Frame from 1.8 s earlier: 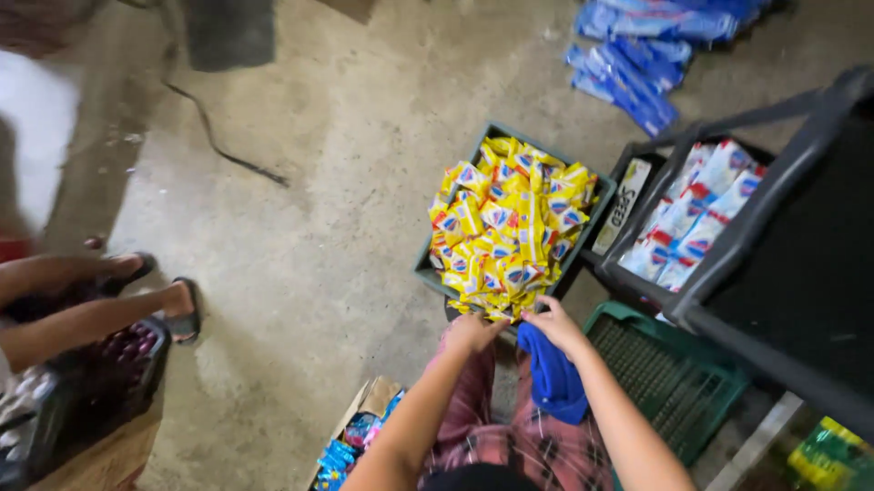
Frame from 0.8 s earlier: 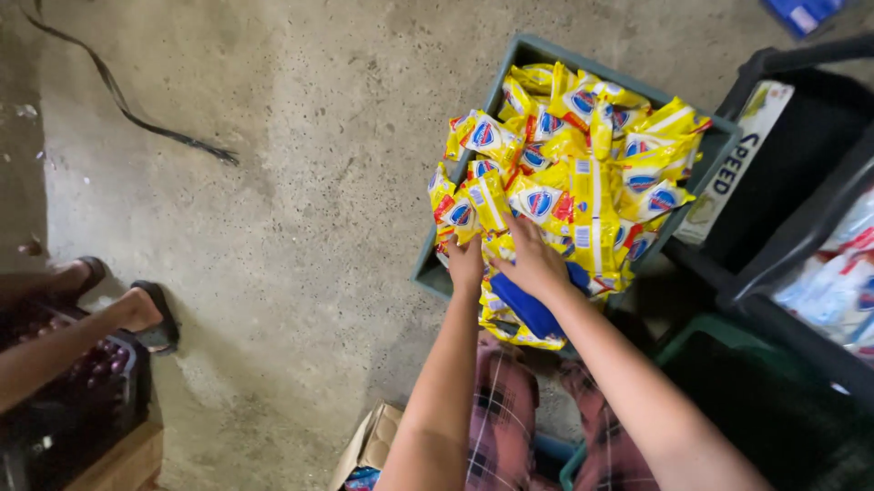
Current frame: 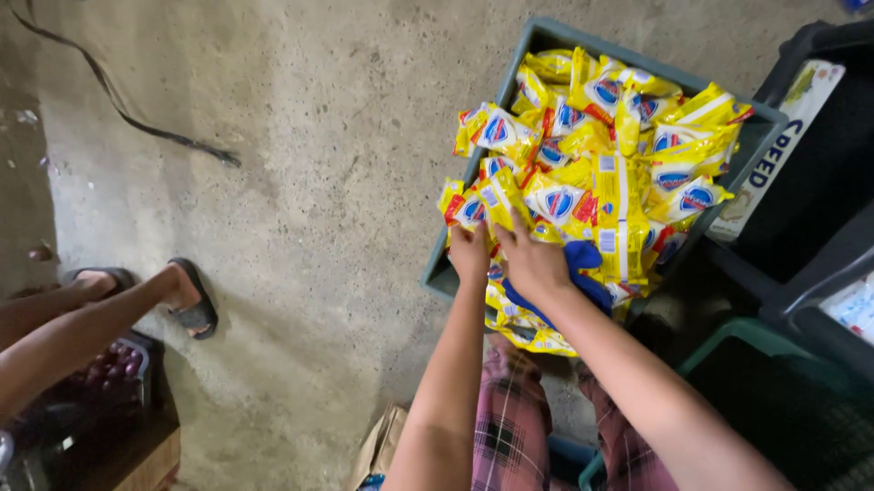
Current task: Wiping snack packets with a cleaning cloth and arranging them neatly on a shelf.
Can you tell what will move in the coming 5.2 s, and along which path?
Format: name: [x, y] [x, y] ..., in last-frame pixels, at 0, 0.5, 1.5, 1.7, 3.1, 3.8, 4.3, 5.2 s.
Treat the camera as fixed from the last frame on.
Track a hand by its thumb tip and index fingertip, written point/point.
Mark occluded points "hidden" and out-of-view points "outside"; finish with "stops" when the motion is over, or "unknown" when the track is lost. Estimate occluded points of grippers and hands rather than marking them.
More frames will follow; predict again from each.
blue cleaning cloth: [579, 280] [606, 379] outside outside hidden hidden hidden hidden
yellow Safeguard packet strip: [494, 203] [547, 318] [610, 425] outside hidden hidden hidden hidden
left hand: [482, 225]/[471, 236] [533, 335]/[536, 316] outside unknown
right hand: [511, 261]/[498, 224] [580, 291]/[560, 291] outside outside unknown

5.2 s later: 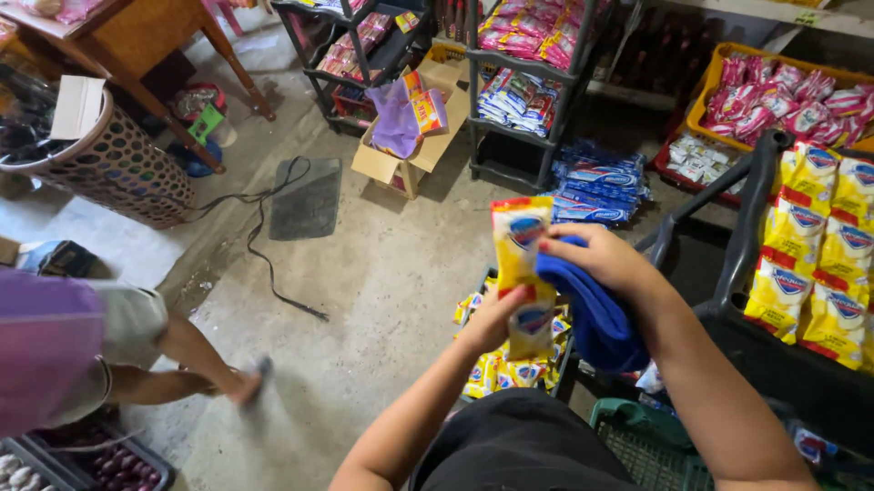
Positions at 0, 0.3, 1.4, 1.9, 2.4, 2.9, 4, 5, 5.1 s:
blue cleaning cloth: [595, 314] [551, 286] [546, 316] [553, 313] [611, 355] [638, 355] [608, 275] [625, 269] [636, 260]
yellow Safeguard packet strip: [524, 277] [513, 281] [503, 285] [516, 273] [529, 229] [607, 257] [581, 245] [580, 274] [589, 272]
left hand: [527, 286]/[546, 268] [502, 256]/[530, 255] [490, 261]/[516, 251] [502, 251]/[535, 245] [543, 262]/[551, 232] [569, 290]/[544, 238] [547, 225]/[605, 210] [571, 239]/[602, 226] [581, 238]/[596, 243]
right hand: [545, 250]/[535, 240] [526, 262]/[540, 238] [520, 300]/[520, 294] [528, 319]/[532, 309] [573, 298]/[579, 253] [609, 294]/[594, 282] [584, 273]/[592, 256] [605, 240]/[615, 230] [622, 221]/[633, 213]

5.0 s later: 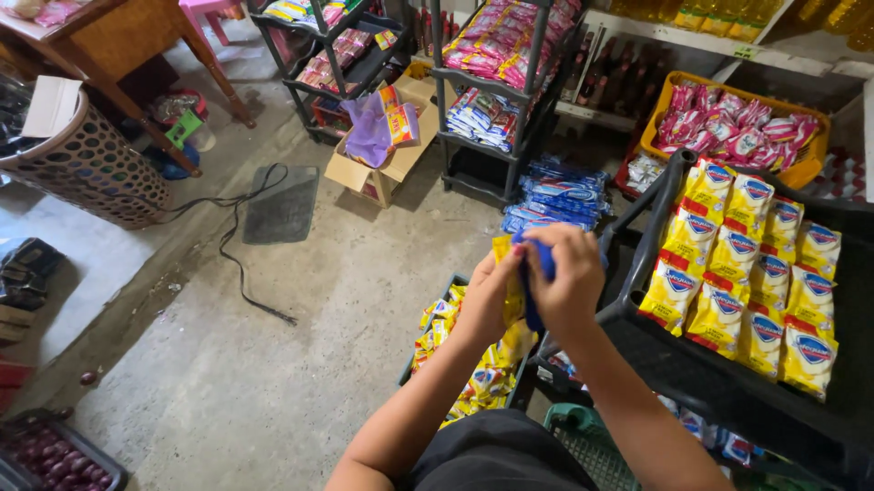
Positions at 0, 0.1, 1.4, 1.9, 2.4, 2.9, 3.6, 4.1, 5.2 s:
blue cleaning cloth: [537, 273] [549, 265] [536, 291] [521, 304] [531, 287] [538, 295] [573, 284] [588, 341] [542, 276]
yellow Safeguard packet strip: [509, 280] [518, 279] [506, 300] [503, 281] [506, 300] [501, 296] [517, 302] [529, 298] [516, 298]
left hand: [500, 247]/[531, 235] [510, 246]/[526, 251] [477, 261]/[515, 263] [484, 263]/[519, 269] [471, 259]/[516, 264] [495, 274]/[509, 276] [493, 275]/[514, 273] [483, 290]/[490, 289] [496, 262]/[517, 279]
right hand: [520, 247]/[528, 237] [538, 230]/[547, 222] [528, 259]/[543, 243] [493, 311]/[497, 298] [513, 276]/[520, 272] [515, 287]/[522, 280] [530, 317]/[516, 290] [547, 295]/[536, 280] [529, 260]/[540, 257]

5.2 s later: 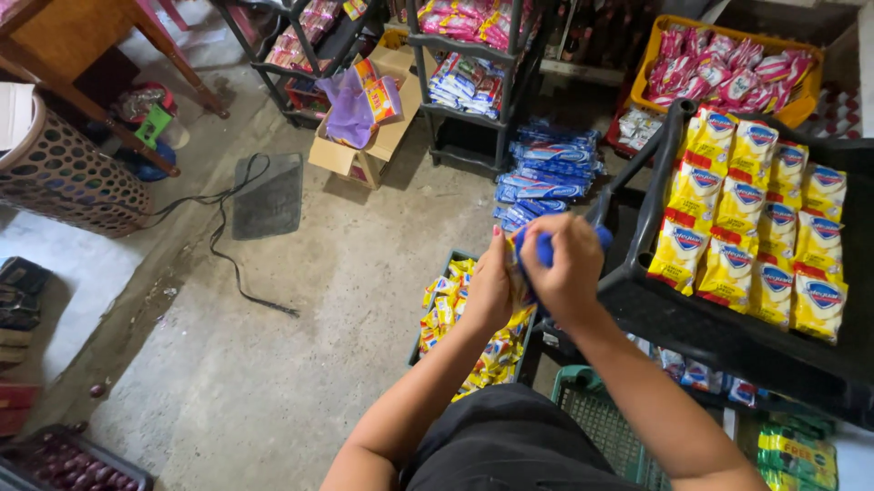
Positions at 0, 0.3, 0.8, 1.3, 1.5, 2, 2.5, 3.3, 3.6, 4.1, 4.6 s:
blue cleaning cloth: [544, 248] [552, 255] [580, 358] [575, 314] [591, 292] [586, 304] [537, 264] [570, 266] [621, 344] [760, 389] outside
yellow Safeguard packet strip: [518, 273] [523, 278] [500, 237] [496, 256] [506, 251] [524, 269] [521, 265] [534, 279] [556, 263] [711, 294] [869, 254]
left hand: [494, 237]/[517, 253] [494, 234]/[527, 239] [449, 205]/[492, 184] [405, 243]/[433, 216] [421, 263]/[442, 254] [509, 274]/[540, 230] [502, 234]/[525, 231] [504, 243]/[535, 244] [536, 235]/[575, 232] [708, 243]/[760, 255] [812, 315]/[794, 297]
right hand: [528, 233]/[539, 228] [544, 221]/[553, 216] [546, 316]/[512, 289] [580, 249]/[566, 231] [589, 234]/[587, 211] [544, 264]/[539, 245] [533, 232]/[538, 232] [571, 213]/[578, 200] [583, 311]/[581, 273] [729, 324]/[719, 296] outside

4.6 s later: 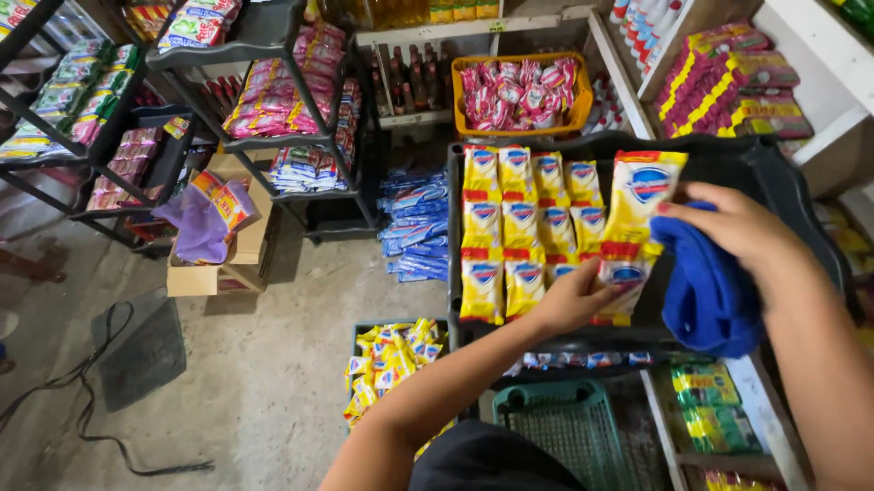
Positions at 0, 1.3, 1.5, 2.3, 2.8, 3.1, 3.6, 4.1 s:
blue cleaning cloth: [707, 284] [636, 230] [711, 244] [482, 408] [491, 469] [468, 465] [437, 414] [426, 391]
yellow Safeguard packet strip: [634, 235] [591, 205] stops
left hand: [623, 296]/[610, 281] [617, 266]/[607, 241] [591, 293]/[591, 267] [437, 409]/[434, 391] outside [367, 456]/[360, 454] [396, 392]/[389, 399] [411, 368]/[398, 367]
right hand: [667, 210]/[659, 201] [607, 180]/[610, 183] [685, 179]/[674, 179] [434, 390]/[427, 373] [456, 444]/[462, 429] [435, 443]/[441, 428] [415, 390]/[423, 378] [411, 373]/[424, 357]

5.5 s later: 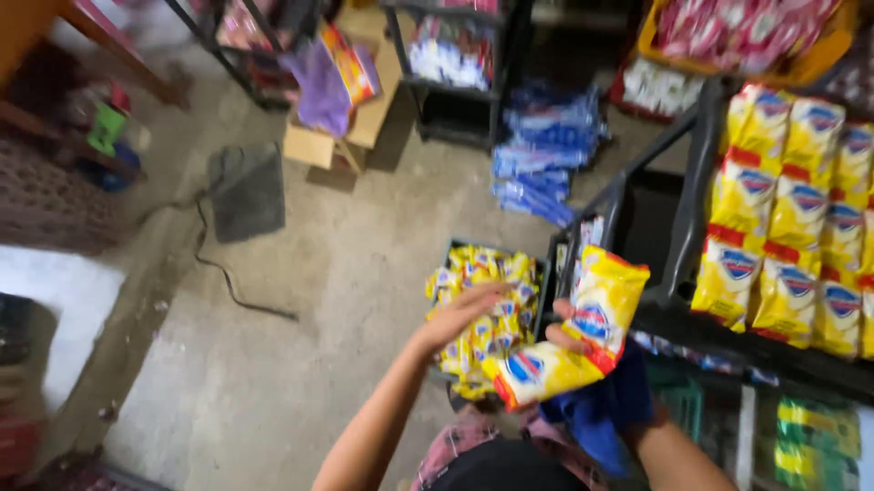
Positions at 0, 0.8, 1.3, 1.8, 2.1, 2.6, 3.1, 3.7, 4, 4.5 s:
blue cleaning cloth: [604, 406] [552, 405] [561, 359] [463, 376] [465, 366] [448, 397] [452, 375] [505, 413] [535, 402] [519, 365]
yellow Safeguard packet strip: [580, 341] [551, 296] [464, 265] [468, 287] [480, 305] [464, 266] [462, 266] [477, 263] [501, 274] [470, 272]
left hand: [496, 301]/[510, 287] [442, 310]/[487, 260] [420, 305]/[450, 254] [411, 328]/[453, 275] [430, 319]/[480, 297] [405, 322]/[457, 286] [394, 324]/[459, 290] [418, 357]/[424, 282] [418, 345]/[402, 262] [417, 308]/[464, 277]
right hand: [569, 297]/[551, 298] [575, 342]/[570, 313] [588, 294]/[594, 284] [452, 326]/[464, 319] [447, 322]/[456, 314] [425, 382]/[427, 371] [436, 358]/[438, 349] [451, 366]/[469, 317] [502, 343]/[490, 321] [532, 303]/[538, 290]

